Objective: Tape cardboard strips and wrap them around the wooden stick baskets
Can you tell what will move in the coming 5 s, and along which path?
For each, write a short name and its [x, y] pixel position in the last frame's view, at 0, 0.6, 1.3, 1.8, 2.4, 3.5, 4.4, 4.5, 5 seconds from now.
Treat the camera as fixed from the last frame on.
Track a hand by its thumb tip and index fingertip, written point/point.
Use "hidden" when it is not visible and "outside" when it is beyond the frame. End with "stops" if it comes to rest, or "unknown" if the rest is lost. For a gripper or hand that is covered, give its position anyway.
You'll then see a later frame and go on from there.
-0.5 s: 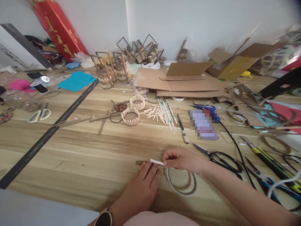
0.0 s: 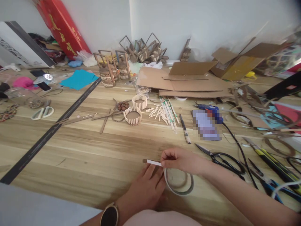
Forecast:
roll of white double-sided tape: [179, 179] [174, 175] [175, 178] [175, 178] [177, 179] [177, 181] [175, 179] stops
left hand: [166, 198]/[166, 174] [157, 197]/[156, 176] [150, 166]/[151, 168] [150, 164]/[149, 168] [137, 153]/[139, 158] [144, 168]/[150, 170] [143, 165]/[151, 157] [144, 164]/[152, 157] [144, 163]/[151, 160]

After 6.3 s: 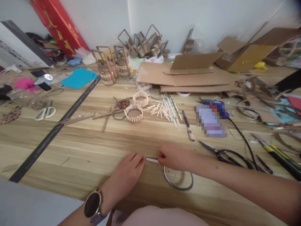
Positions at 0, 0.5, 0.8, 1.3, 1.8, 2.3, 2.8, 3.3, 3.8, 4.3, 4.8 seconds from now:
roll of white double-sided tape: [178, 175] [178, 174] [178, 174] [178, 175] [179, 170] [192, 171] [192, 174] [191, 174] [186, 174] [196, 175] [208, 180]
narrow cardboard strip: [155, 159] [156, 160] [155, 159] [156, 160] [161, 159] [168, 160] [168, 160] [168, 160] [166, 161] [171, 161] [173, 162]
left hand: [138, 166]/[145, 162] [145, 170]/[153, 165] [145, 170]/[153, 165] [148, 171]/[154, 161] [152, 171]/[155, 164] [152, 170]/[156, 161] [153, 171]/[156, 160] [157, 171]/[161, 160] [159, 173]/[163, 163] [159, 173]/[162, 171] [161, 172]/[166, 162]
right hand: [163, 160]/[163, 166] [162, 158]/[163, 165] [160, 157]/[164, 161] [157, 159]/[162, 159] [166, 155]/[170, 163] [175, 159]/[178, 162] [176, 159]/[178, 162] [176, 159]/[177, 162] [171, 160]/[174, 166] [178, 159]/[185, 170] [185, 161]/[192, 169]

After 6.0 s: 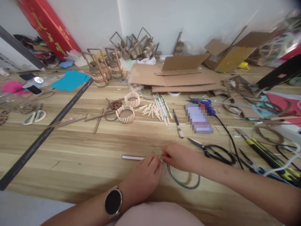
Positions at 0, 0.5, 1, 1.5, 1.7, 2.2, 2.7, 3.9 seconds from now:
roll of white double-sided tape: [183, 173] [191, 176] [200, 175] [213, 177] [215, 179] [216, 181] [217, 181] hidden
narrow cardboard strip: [153, 159] [154, 160] [155, 160] [155, 160] [156, 160] [156, 160] [156, 160] [142, 148]
left hand: [154, 170]/[159, 163] [156, 172]/[160, 165] [158, 172]/[162, 164] [158, 171]/[164, 162] [159, 170]/[165, 162] [159, 171]/[165, 162] [159, 172]/[165, 162] [173, 164]/[176, 169]
right hand: [166, 157]/[168, 163] [171, 159]/[169, 167] [180, 160]/[183, 165] [189, 162]/[197, 169] [191, 163]/[199, 170] [195, 162]/[201, 171] [195, 162]/[199, 169] [185, 160]/[187, 167]

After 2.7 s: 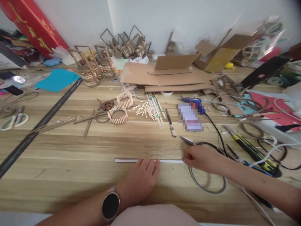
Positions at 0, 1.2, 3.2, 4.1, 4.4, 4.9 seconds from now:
roll of white double-sided tape: [208, 176] hidden [169, 150] stops
narrow cardboard strip: [150, 161] [135, 150] [150, 160] [148, 131] [145, 134] [145, 134]
left hand: [153, 172]/[159, 162] [166, 164]/[169, 169] unknown
right hand: [188, 159]/[192, 166] [177, 159]/[179, 166] [163, 165]/[162, 168] [166, 159]/[167, 164] [173, 159]/[168, 161] [207, 159]/[204, 151]

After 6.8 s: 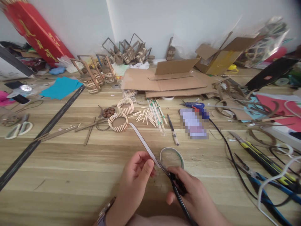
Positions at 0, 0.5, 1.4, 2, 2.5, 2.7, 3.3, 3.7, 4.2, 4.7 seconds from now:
narrow cardboard strip: [146, 146] [143, 139] [146, 142] [142, 142] [141, 144] [140, 143] [141, 145] [143, 147] [143, 148] [144, 149]
left hand: [153, 158]/[151, 158] [159, 160]/[158, 167] [159, 161]/[159, 169] [154, 158]/[153, 164] [155, 160]/[155, 169] [155, 161]/[155, 169] [157, 163]/[156, 173] [155, 159]/[154, 166] [154, 160]/[154, 167] [156, 162]/[156, 171]
right hand: [163, 189]/[164, 176] [160, 197]/[164, 180] [160, 197]/[165, 180] [161, 196]/[167, 184] [159, 195]/[166, 181] [159, 198]/[165, 181] [157, 199]/[164, 181] [158, 198]/[168, 183] [156, 197]/[166, 184] [156, 194]/[166, 184]

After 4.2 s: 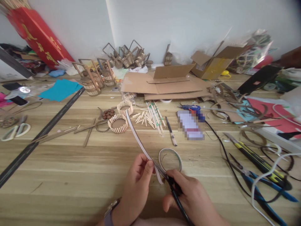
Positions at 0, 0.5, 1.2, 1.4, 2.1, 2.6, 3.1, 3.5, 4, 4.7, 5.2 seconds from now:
narrow cardboard strip: [142, 148] [143, 149] [148, 158] [146, 156] [147, 157] [147, 158] [147, 157] [151, 162] stops
left hand: [153, 159]/[153, 166] [155, 161]/[155, 170] [153, 159]/[154, 166] [152, 160]/[153, 167] [152, 162]/[154, 166] [153, 164]/[156, 171] [151, 162]/[153, 167] [156, 166]/[157, 172] stops
right hand: [156, 196]/[165, 183] [155, 193]/[165, 184] [157, 196]/[164, 181] [157, 199]/[164, 180] [155, 202]/[166, 186] [162, 192]/[163, 183] [162, 202]/[164, 184] [171, 200]/[163, 182] [159, 205]/[164, 185] [158, 203]/[163, 178] [152, 193]/[159, 182]

